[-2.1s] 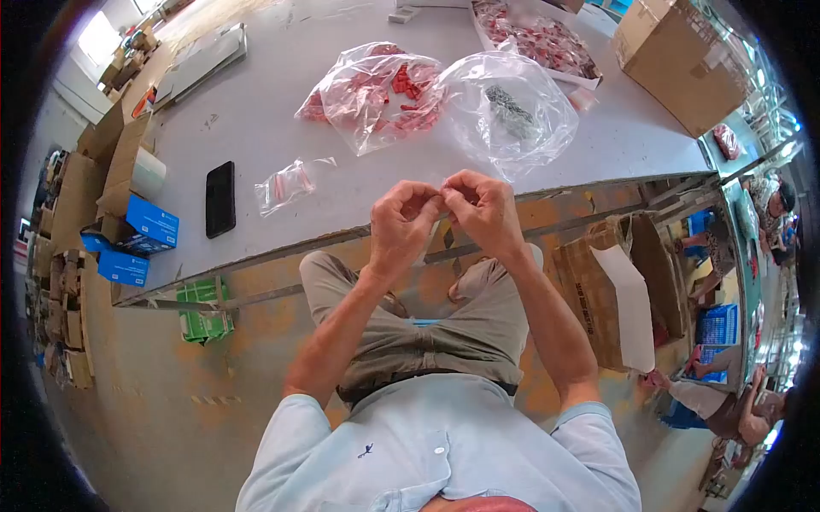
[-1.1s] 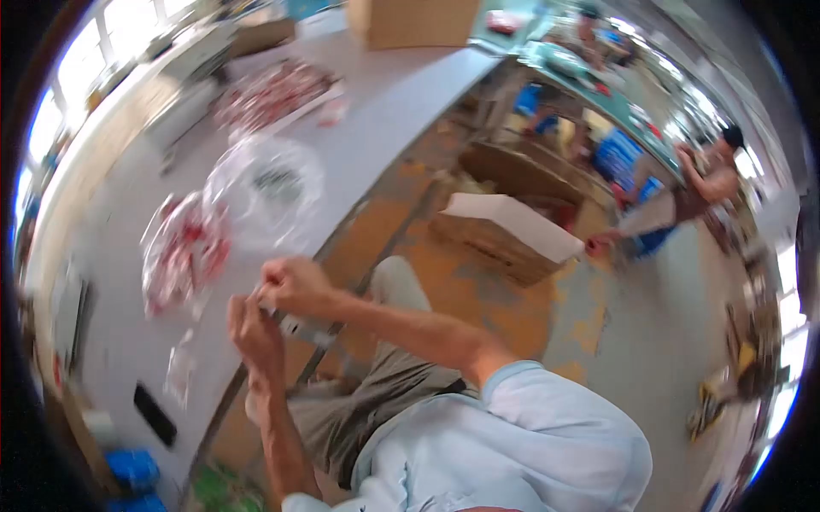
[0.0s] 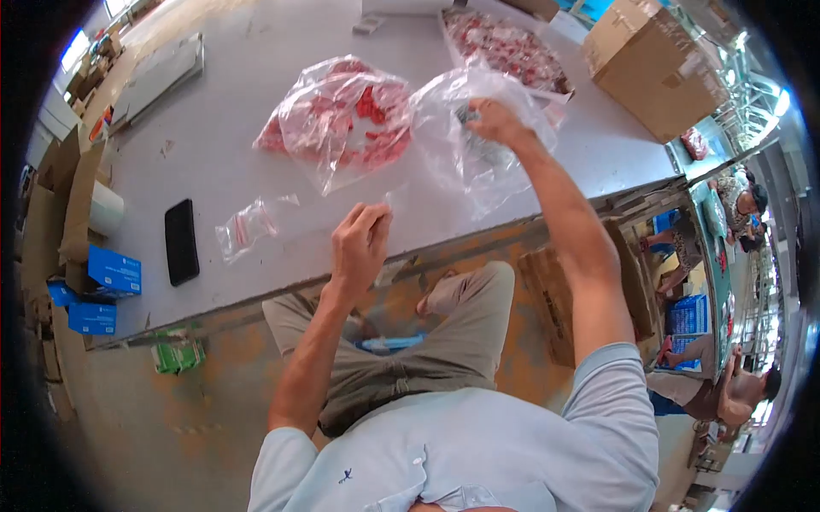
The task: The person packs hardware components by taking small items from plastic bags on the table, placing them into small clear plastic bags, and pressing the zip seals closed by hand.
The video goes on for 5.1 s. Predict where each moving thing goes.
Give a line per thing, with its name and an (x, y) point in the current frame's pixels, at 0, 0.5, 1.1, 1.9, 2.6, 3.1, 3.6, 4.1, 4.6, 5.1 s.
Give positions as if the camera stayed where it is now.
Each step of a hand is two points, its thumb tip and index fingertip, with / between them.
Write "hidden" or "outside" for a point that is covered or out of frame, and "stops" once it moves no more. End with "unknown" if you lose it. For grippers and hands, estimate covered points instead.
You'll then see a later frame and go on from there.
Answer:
small clear zip bag: (389, 202) (394, 202) (395, 205) (392, 211) (380, 199) (383, 203) (381, 206) (383, 216) (367, 208) (366, 206)
left hand: (385, 215)/(383, 210) (388, 216)/(388, 210) (389, 219)/(388, 213) (391, 224)/(392, 217) (365, 210)/(367, 204) (371, 215)/(372, 209) (377, 219)/(378, 211) (384, 226)/(385, 218) (364, 220)/(365, 215) (367, 219)/(365, 211)
right hand: (470, 121)/(470, 114) (477, 116)/(481, 116) (460, 151)/(451, 152) (399, 211)/(392, 200) (472, 115)/(473, 110) (469, 120)/(469, 114) (399, 207)/(396, 185) (393, 203)/(391, 194) (371, 135)/(371, 129) (377, 199)/(374, 187)

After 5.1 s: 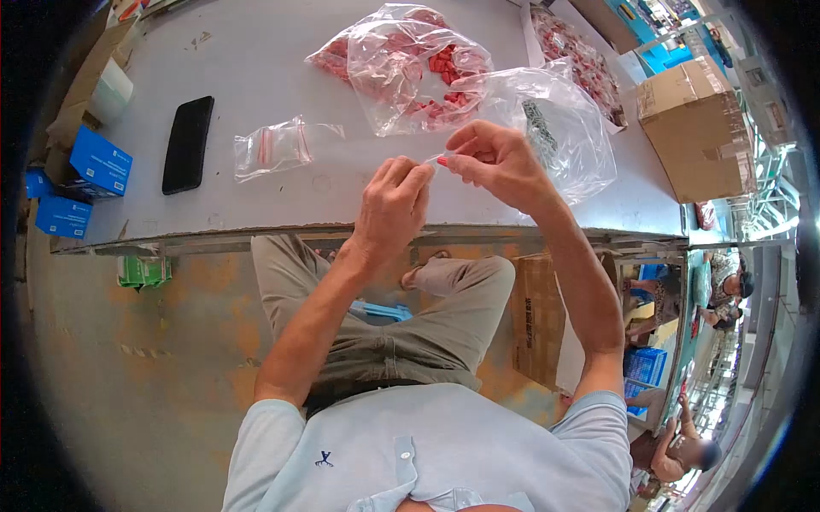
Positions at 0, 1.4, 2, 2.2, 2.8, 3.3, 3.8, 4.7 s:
small clear zip bag: (432, 164) (435, 165) (438, 176) (435, 177) (430, 193) (449, 200) (631, 98) hidden
red plastic wall plugs: (442, 160) (434, 165) (438, 186) (432, 188) (426, 200) (444, 207) hidden hidden
left hand: (427, 178)/(430, 170) (428, 177)/(430, 169) (430, 176)/(433, 174) (423, 171)/(423, 155) (424, 177)/(425, 178) (431, 189)/(433, 181) (432, 183)/(431, 180) (287, 194)/(276, 174)
right hand: (451, 161)/(449, 147) (449, 160)/(452, 145) (454, 163)/(449, 154) (450, 167)/(445, 167) (442, 179)/(438, 178) (460, 196)/(457, 188) (626, 92)/(622, 90) (331, 158)/(332, 144)

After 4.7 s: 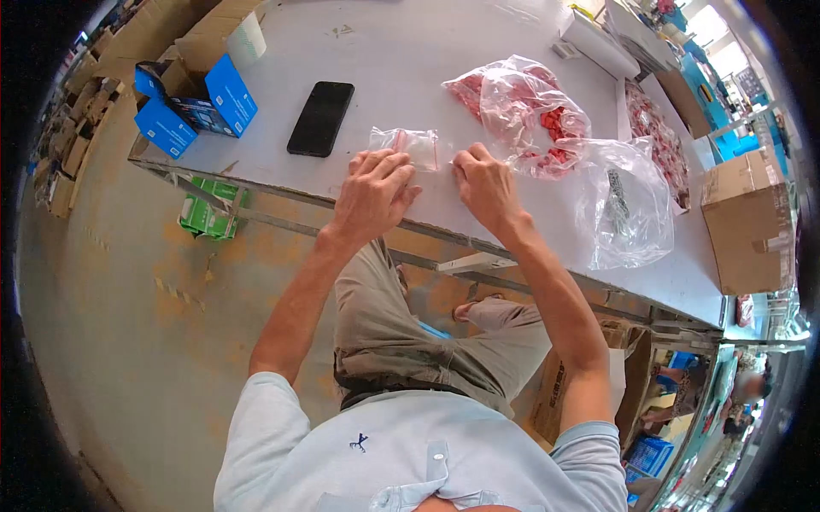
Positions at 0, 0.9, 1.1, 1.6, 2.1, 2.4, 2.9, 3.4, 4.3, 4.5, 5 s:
small clear zip bag: (448, 156) (502, 223) (502, 227) (500, 236) (508, 241) (517, 246) (521, 249) (526, 243) (526, 232) (522, 231) (519, 233)
left hand: (415, 190)/(411, 171) (503, 221)/(504, 214) (510, 243)/(511, 221) (510, 257)/(509, 228) (502, 239)/(503, 239) (510, 241)/(507, 238) (529, 256)/(520, 253) (524, 252)/(523, 253) (519, 244)/(527, 240) (512, 250)/(525, 245) (505, 244)/(519, 233)
right hand: (457, 174)/(459, 163) (511, 235)/(512, 226) (512, 238)/(514, 229) (519, 242)/(521, 234) (532, 264)/(529, 251) (541, 261)/(543, 246) (530, 255)/(528, 249) (537, 254)/(533, 253) (532, 247)/(528, 251) (532, 245)/(527, 253) (526, 235)/(524, 244)

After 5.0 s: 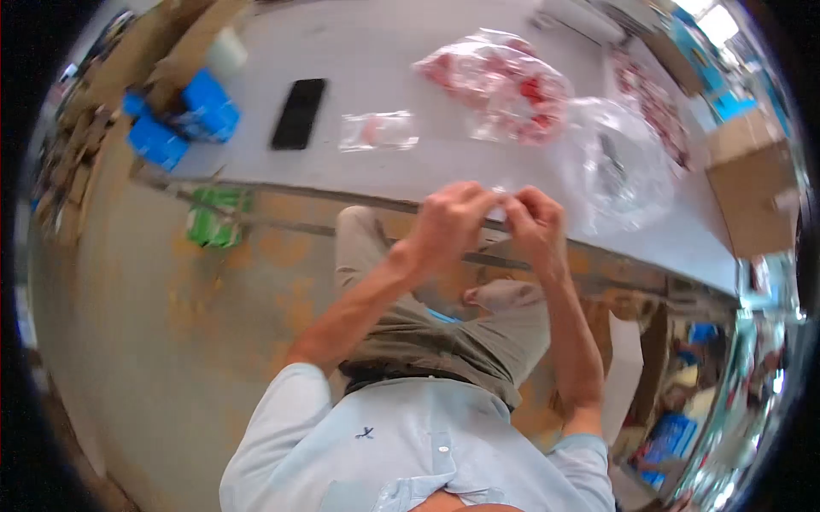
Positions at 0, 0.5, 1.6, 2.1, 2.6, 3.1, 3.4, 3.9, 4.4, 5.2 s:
small clear zip bag: (500, 200) (517, 171) (514, 169) (511, 165) (509, 170) (506, 167) (506, 167) (506, 167) (508, 163) (504, 152)
small metal screws: hidden hidden (610, 148) (544, 163) (517, 176) (513, 169) (512, 170) (511, 170) (510, 171) (511, 157)
left hand: (484, 211)/(496, 198) (509, 182)/(512, 174) (506, 177)/(508, 171) (503, 177)/(506, 169) (502, 183)/(508, 172) (502, 184)/(507, 176) (502, 186)/(506, 178) (503, 181)/(504, 177) (496, 166)/(498, 160) (484, 150)/(490, 144)
right hand: (506, 200)/(506, 210) (623, 153)/(617, 148) (611, 142)/(607, 144) (554, 160)/(551, 156) (521, 167)/(519, 164) (517, 160)/(518, 161) (512, 157)/(516, 159) (507, 149)/(515, 157) (571, 149)/(566, 148) (573, 119)/(567, 112)

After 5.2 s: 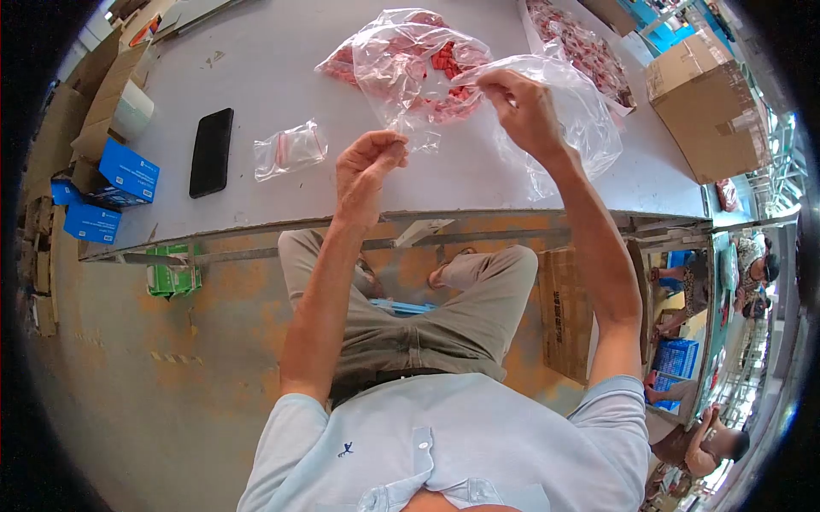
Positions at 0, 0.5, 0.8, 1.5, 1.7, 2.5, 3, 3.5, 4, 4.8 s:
small clear zip bag: (420, 140) (412, 131) (395, 123) (387, 122) (387, 122) (397, 129) (416, 137) (427, 154) (430, 147) (428, 147)
small metal screws: (429, 143) (418, 134) (406, 132) (398, 129) (399, 129) (404, 135) hidden hidden hidden hidden
red plastic wall plug: hidden hidden hidden hidden hidden hidden (449, 134) (435, 138) (422, 141) (422, 142)
left hand: (397, 144)/(403, 135) (390, 141)/(396, 134) (370, 134)/(377, 126) (364, 135)/(367, 129) (363, 135)/(369, 129) (373, 137)/(377, 130) (415, 152)/(417, 144) (426, 166)/(430, 157) (418, 154)/(420, 145) (417, 156)/(420, 148)
right hand: (490, 85)/(482, 79) (428, 75)/(424, 70) (421, 69)/(420, 68) (448, 109)/(432, 104) (421, 139)/(408, 145) (436, 147)/(435, 144) (453, 126)/(455, 133) (423, 138)/(433, 143) (437, 98)/(431, 91) (432, 106)/(427, 99)

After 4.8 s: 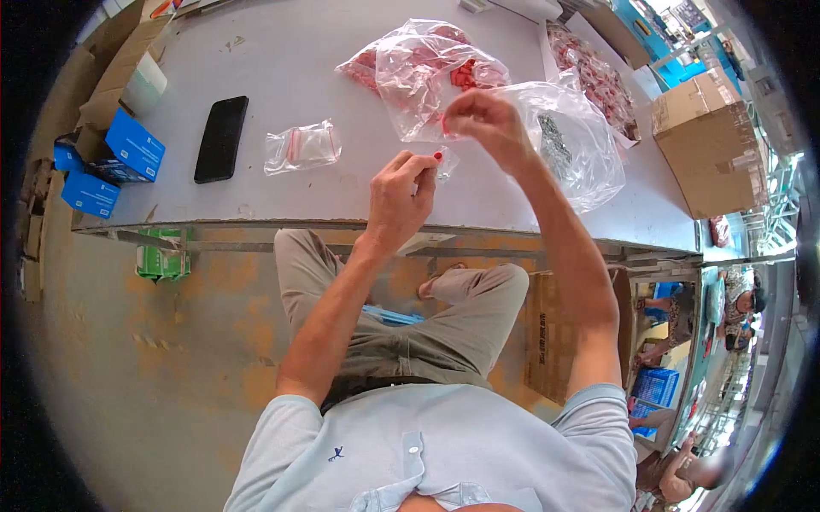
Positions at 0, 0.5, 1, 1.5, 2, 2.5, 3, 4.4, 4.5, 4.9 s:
small clear zip bag: (443, 163) (446, 167) (448, 169) (454, 172) (455, 198) (463, 209) (476, 218) hidden hidden hidden
red plastic wall plug: (438, 156) (441, 160) (448, 171) (452, 175) (454, 201) (461, 213) (475, 220) hidden hidden hidden
red plastic wall plug: (446, 125) (442, 174) (449, 175) (453, 179) (454, 205) (460, 216) (473, 223) hidden hidden hidden
left hand: (432, 170)/(435, 162) (428, 169)/(435, 162) (411, 167)/(416, 165) (438, 175)/(440, 170) (443, 189)/(448, 174) (463, 201)/(464, 196) (463, 202)/(461, 203) (310, 194)/(305, 189) (302, 184)/(298, 178) (300, 180)/(295, 166)
right hand: (452, 122)/(448, 114) (474, 169)/(460, 150) (449, 461)/outside (554, 379)/(548, 386) (463, 187)/(460, 183) (480, 197)/(477, 195) (495, 212)/(494, 207) (385, 179)/(382, 171) (362, 159)/(360, 151) (334, 142)/(343, 139)

